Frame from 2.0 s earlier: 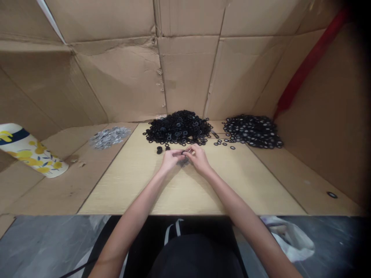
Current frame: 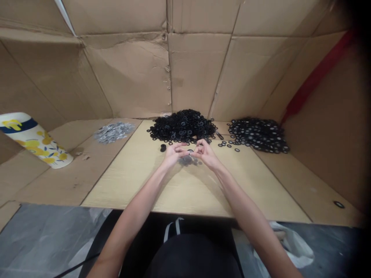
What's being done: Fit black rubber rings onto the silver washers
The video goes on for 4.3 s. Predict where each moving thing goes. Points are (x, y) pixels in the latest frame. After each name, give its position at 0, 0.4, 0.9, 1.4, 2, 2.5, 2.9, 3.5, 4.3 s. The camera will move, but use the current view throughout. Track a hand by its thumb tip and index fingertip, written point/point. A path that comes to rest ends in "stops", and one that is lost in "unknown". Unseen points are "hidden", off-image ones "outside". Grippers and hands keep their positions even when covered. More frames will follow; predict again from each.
right hand: (190, 154)/(197, 146) (191, 156)/(193, 149) (193, 146)/(200, 144) (191, 148)/(199, 144) (191, 150)/(198, 145) (195, 150)/(194, 143) (191, 147)/(197, 142) (194, 146)/(205, 144) (193, 148)/(199, 144)

